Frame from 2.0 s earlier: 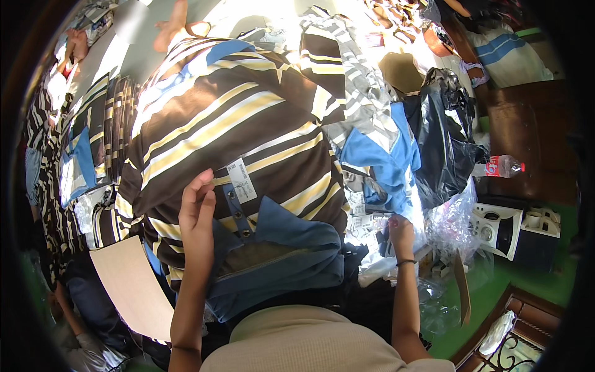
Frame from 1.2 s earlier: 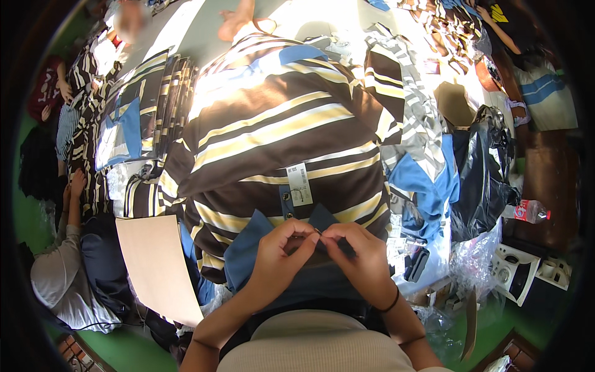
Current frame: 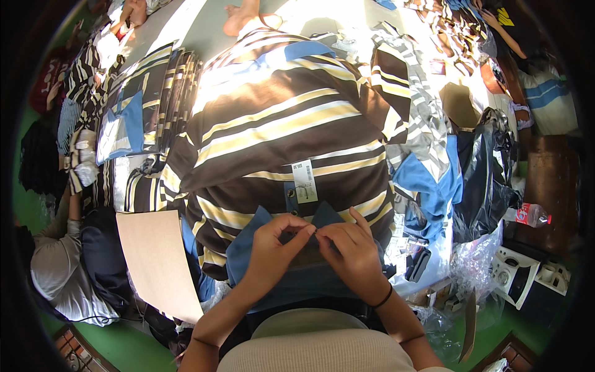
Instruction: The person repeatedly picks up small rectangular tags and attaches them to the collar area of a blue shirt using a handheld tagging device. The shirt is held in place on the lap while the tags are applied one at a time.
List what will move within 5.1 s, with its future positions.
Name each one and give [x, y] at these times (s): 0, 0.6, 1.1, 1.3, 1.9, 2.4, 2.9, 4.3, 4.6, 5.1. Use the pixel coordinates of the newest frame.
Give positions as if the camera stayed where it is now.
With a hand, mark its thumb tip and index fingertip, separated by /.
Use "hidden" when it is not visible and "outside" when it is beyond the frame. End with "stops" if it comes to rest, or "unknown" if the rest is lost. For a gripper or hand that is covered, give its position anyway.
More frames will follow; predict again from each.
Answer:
white paper price tag: [305, 181] [303, 180] [301, 180] [298, 179] [346, 225] [335, 235] [334, 237] [331, 236] stops
brown striped polo shirt with blue collar: [292, 205] [292, 205] [292, 205] [292, 205] [292, 205] [292, 226] stops
small safety pin: [315, 231] [297, 194] [300, 189] [314, 186] hidden hidden [312, 274] stops
left hand: [311, 232]/[309, 225] [295, 201]/[291, 192] [287, 201]/[285, 195] [268, 236]/[277, 238] [268, 293]/[282, 284] [302, 272]/[316, 270] [311, 281]/[315, 273] [306, 279]/[312, 275] [300, 277]/[311, 276] [274, 284]/[275, 272]
right hand: [323, 238]/[324, 235] [311, 193]/[312, 177] [310, 189]/[311, 185] [322, 188]/[322, 184] [328, 256]/[325, 255] [333, 267]/[331, 263] [321, 277]/[318, 270] [313, 276]/[313, 270] stops

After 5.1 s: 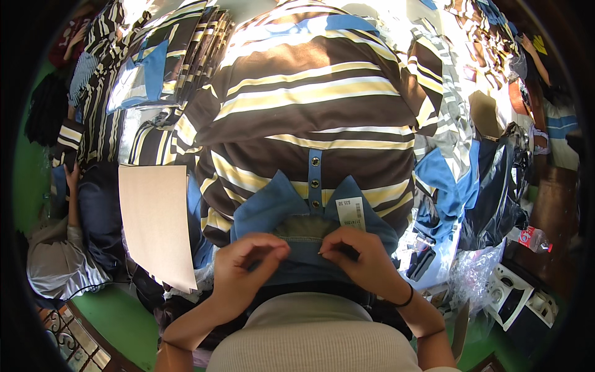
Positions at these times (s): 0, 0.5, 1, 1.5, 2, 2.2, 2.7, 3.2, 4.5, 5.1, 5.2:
white paper price tag: [351, 214] [344, 215] [342, 215] [344, 216] [344, 217] [345, 217] [345, 216] [343, 217] [313, 184] hidden hidden
brown striped polo shirt with blue collar: [313, 195] [313, 195] [313, 196] [312, 195] [312, 195] [312, 196] [313, 195] [310, 195] [304, 199] [314, 79] [315, 89]
small safety pin: [319, 253] [313, 248] [310, 245] hidden hidden hidden hidden hidden hidden hidden hidden
left hand: [283, 258]/[286, 245] [307, 259]/[308, 244] [303, 251]/[306, 240] [302, 245]/[304, 244] [300, 244]/[302, 246] [299, 244]/[302, 245] [302, 247]/[304, 245] [316, 263]/[307, 243] [242, 249]/[237, 235] [250, 37]/[247, 29] [258, 44]/[251, 37]
right hand: [327, 255]/[326, 248] [320, 254]/[321, 247] [317, 251]/[318, 243] [314, 257]/[314, 247] [312, 260]/[314, 250] [312, 259]/[313, 249] [313, 257]/[316, 250] [359, 224]/[361, 202] [387, 248]/[395, 235] [377, 24]/[377, 25] [370, 38]/[372, 44]

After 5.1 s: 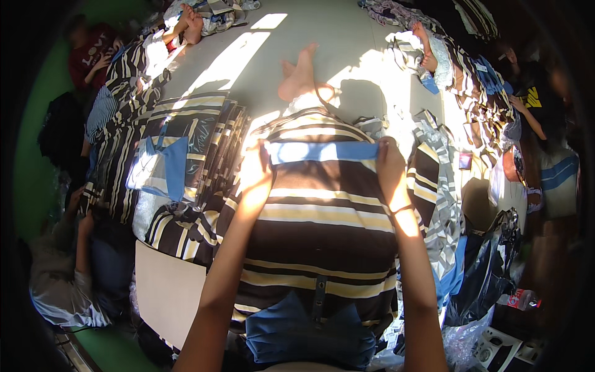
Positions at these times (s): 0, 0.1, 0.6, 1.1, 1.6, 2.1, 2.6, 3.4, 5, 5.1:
brown striped polo shirt with blue collar: [321, 195] [321, 200] [320, 201] [323, 209] stops
left hand: [266, 149]/[263, 140] [272, 154]/[266, 145] [247, 167]/[243, 167] [257, 252]/[259, 229] [257, 350]/[262, 337] [239, 341]/[245, 340] [297, 343]/[306, 335] [349, 365]/[357, 363] [342, 366]/[349, 363] [342, 366]/[349, 363]
right hand: [382, 142]/[382, 140] [374, 151]/[376, 155] [387, 160]/[390, 166] [387, 236]/[392, 213] [345, 360]/[346, 345] [368, 358]/[369, 352] [374, 357]/[373, 352] [417, 325]/[419, 319] outside outside

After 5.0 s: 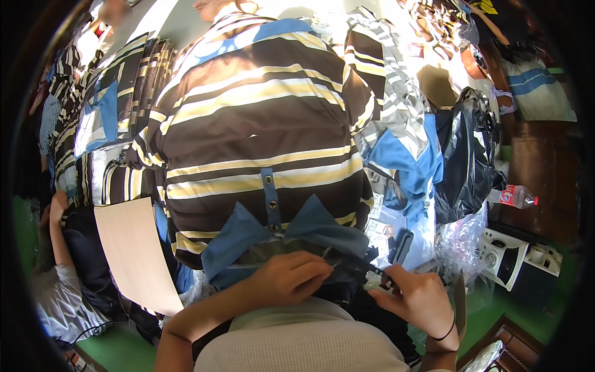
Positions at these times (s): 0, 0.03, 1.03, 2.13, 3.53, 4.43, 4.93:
brown striped polo shirt with blue collar: [273, 209] [274, 209] [274, 209] [273, 209] [287, 193] stops
small black thread snips: [372, 270] [370, 271] [367, 272] [354, 252] hidden [372, 210] [372, 210]
left hand: [323, 278]/[329, 271] [323, 278]/[329, 271] [322, 278]/[326, 271] [317, 245]/[319, 240] [299, 225]/[306, 218] [273, 211]/[280, 201] [275, 202]/[293, 194]
right hand: [370, 294]/[391, 281] [370, 296]/[391, 284] [365, 283]/[384, 277] [355, 262]/[371, 253] [302, 226]/[289, 211] [286, 227]/[276, 212] [390, 232]/[384, 227]

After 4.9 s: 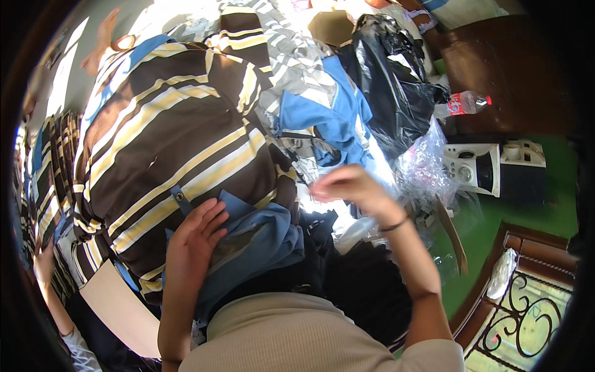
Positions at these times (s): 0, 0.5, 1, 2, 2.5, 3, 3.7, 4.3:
right hand: [325, 194]/[318, 190] [438, 289]/[435, 289] [445, 258]/[444, 253] [443, 232]/[451, 231] [409, 275]/[402, 260] [355, 185]/[353, 175] [315, 176]/[323, 170] [324, 191]/[328, 185]

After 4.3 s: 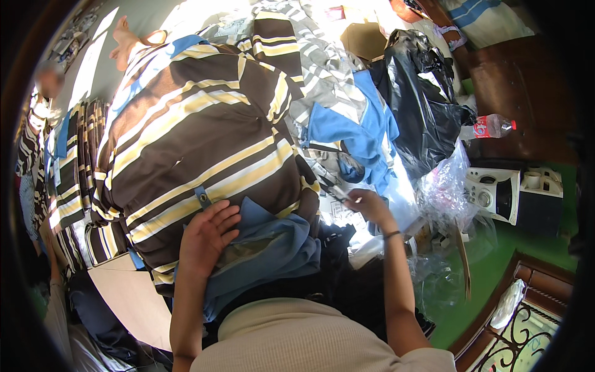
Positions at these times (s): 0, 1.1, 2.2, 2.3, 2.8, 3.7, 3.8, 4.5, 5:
white paper price tag: hidden [347, 159] [182, 178] stops
left hand: [207, 210]/[227, 203] [210, 211]/[228, 204] [173, 188]/[179, 179] [174, 190]/[175, 180] [172, 195]/[168, 180] [173, 194]/[170, 180] [173, 195]/[171, 181] [173, 197]/[168, 182] [235, 229]/[232, 213]
right hand: [345, 204]/[350, 199] [342, 174]/[358, 165] [368, 206]/[369, 205] [367, 205]/[367, 205] [365, 205]/[366, 205] [364, 209]/[366, 208] [365, 208]/[367, 208] [370, 206]/[374, 202] [260, 215]/[255, 206]

